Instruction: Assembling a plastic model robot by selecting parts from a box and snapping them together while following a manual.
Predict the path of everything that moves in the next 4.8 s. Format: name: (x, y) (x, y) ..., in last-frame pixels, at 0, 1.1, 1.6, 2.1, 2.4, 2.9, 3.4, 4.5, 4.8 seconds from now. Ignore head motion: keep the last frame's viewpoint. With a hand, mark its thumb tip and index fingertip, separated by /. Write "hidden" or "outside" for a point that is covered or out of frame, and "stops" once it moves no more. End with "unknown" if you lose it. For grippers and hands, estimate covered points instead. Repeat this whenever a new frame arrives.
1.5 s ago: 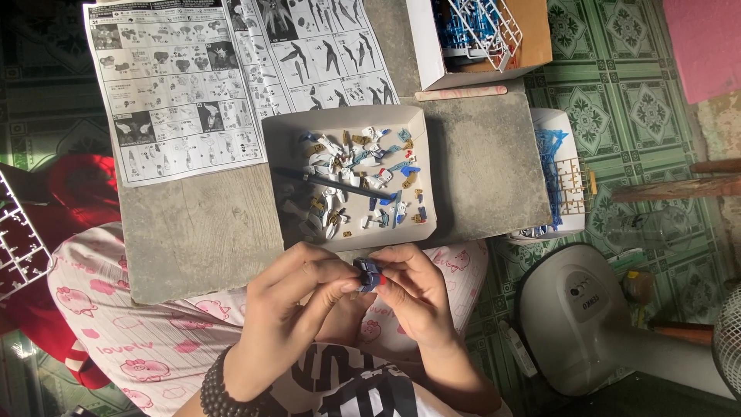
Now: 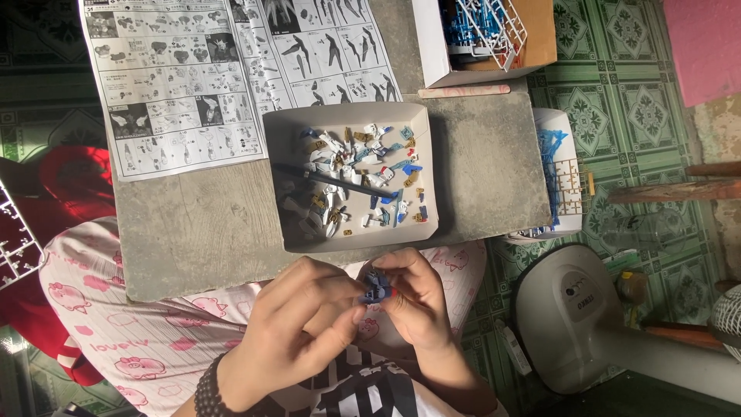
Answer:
dark blue and red model torso assembly: (375, 287) (364, 281) (356, 279) (361, 282) (369, 281) (372, 267) (412, 122) (348, 92) (348, 93)
tiny dark plastic model part: hidden hidden hidden (343, 273) (342, 275) (320, 251) hidden (315, 77) (315, 77)
left hand: (357, 314)/(358, 294) (347, 296)/(346, 288) (334, 284)/(341, 274) (334, 281)/(333, 277) (333, 283)/(331, 279) (307, 252)/(315, 243) (323, 129)/(328, 122) (305, 76)/(311, 79) (305, 74)/(311, 78)
right hand: (381, 298)/(380, 265) (373, 292)/(373, 265) (368, 293)/(369, 266) (374, 295)/(369, 264) (374, 293)/(369, 261) (382, 287)/(374, 260) (426, 137)/(414, 108) (355, 105)/(350, 86) (352, 109)/(352, 85)

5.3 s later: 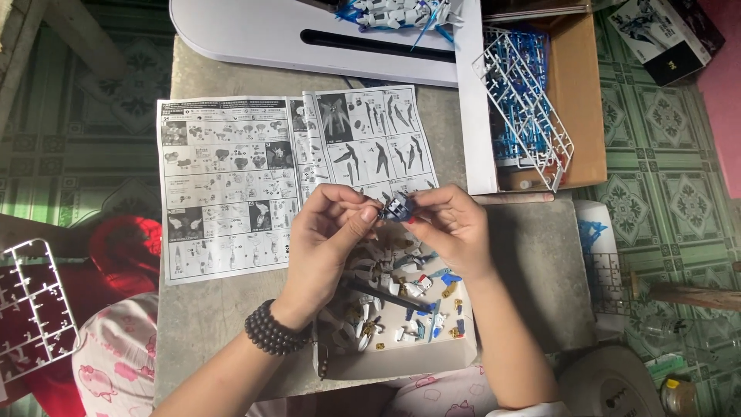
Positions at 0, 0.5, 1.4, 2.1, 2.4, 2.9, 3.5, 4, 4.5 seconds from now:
left hand: (371, 210)/(362, 200) (377, 213)/(364, 202) (367, 212)/(360, 205) (378, 216)/(367, 208) (379, 217)/(365, 209) (384, 221)/(369, 213) (376, 216)/(360, 208) (381, 218)/(365, 209) (383, 221)/(368, 214)
right hand: (407, 224)/(417, 204) (406, 227)/(415, 209) (405, 221)/(417, 202) (404, 225)/(401, 204) stops

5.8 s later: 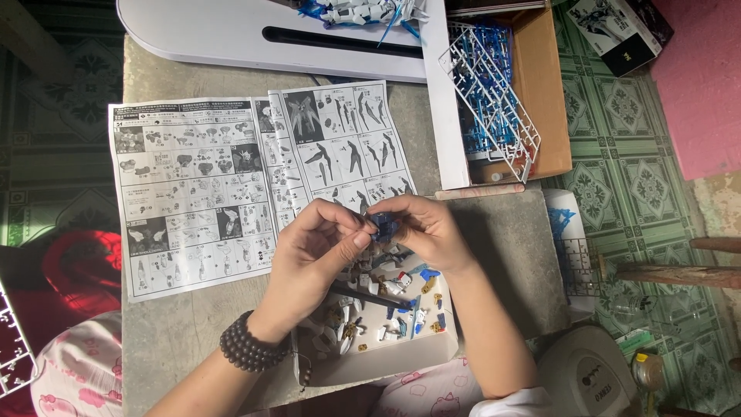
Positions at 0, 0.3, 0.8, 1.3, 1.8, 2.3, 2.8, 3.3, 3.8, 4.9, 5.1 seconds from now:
right hand: (385, 231)/(374, 212) (389, 228)/(378, 207) (397, 222)/(390, 205) (396, 221)/(391, 203) (402, 219)/(393, 201) (402, 221)/(396, 202) (401, 226)/(395, 206) (402, 226)/(396, 205) (398, 233)/(393, 213) stops

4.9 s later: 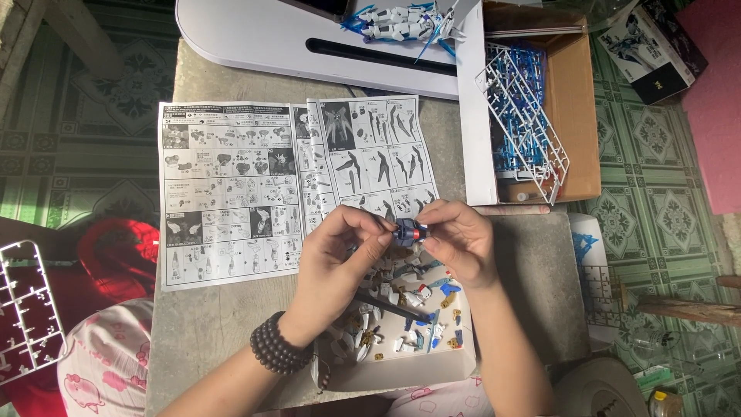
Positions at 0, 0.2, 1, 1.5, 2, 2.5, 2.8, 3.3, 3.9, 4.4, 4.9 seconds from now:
dark blue and red model torso assembly: (408, 232) (408, 232) (402, 231) (396, 232) (394, 236) (391, 235) (394, 234) stops
left hand: (393, 238)/(383, 235) (393, 238)/(383, 235) (382, 232)/(383, 234) (375, 228)/(372, 221) (374, 228)/(372, 219) (374, 228)/(370, 216) (378, 228)/(372, 216) (380, 226)/(372, 214) (376, 225)/(370, 214) (373, 232)/(371, 220) (367, 231)/(366, 209)
right hand: (426, 242)/(421, 224) (426, 241)/(421, 223) (410, 245)/(415, 221) (397, 251)/(397, 215) (396, 248)/(394, 222) (395, 243)/(398, 217) (399, 240)/(398, 217) (397, 239)/(394, 213) (403, 236)/(396, 216) stops

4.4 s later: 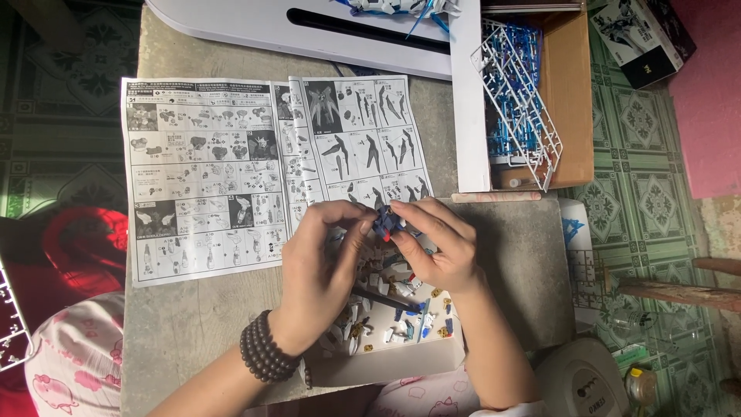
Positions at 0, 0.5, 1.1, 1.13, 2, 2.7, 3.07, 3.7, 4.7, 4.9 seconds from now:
left hand: (365, 224)/(363, 211) (359, 222)/(358, 199) (370, 226)/(346, 190) (370, 225)/(345, 189) (369, 226)/(350, 190) (372, 225)/(353, 192) (372, 224)/(357, 194) (370, 223)/(352, 191) (361, 214)/(345, 188) (364, 214)/(347, 186)
right hand: (396, 228)/(390, 206) (397, 227)/(386, 203) (403, 230)/(390, 206) (403, 230)/(389, 206) (403, 229)/(391, 205) (404, 229)/(395, 204) (398, 239)/(388, 209) (387, 247)/(381, 210) (389, 238)/(384, 205) (392, 237)/(386, 202)

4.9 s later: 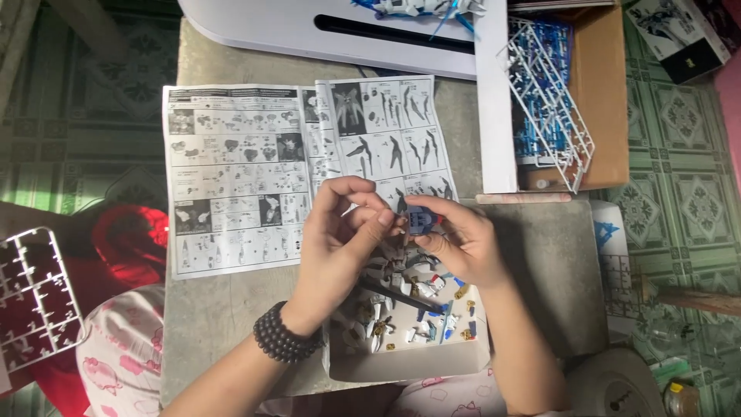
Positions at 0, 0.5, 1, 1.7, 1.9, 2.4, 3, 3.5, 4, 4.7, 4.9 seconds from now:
left hand: (388, 213)/(372, 185) (390, 218)/(381, 189) (394, 218)/(384, 190) (396, 219)/(386, 200) (394, 219)/(388, 202) (393, 218)/(376, 184) (395, 215)/(373, 169) (397, 214)/(371, 180) (397, 224)/(364, 172) (396, 231)/(378, 186) (394, 232)/(378, 186)

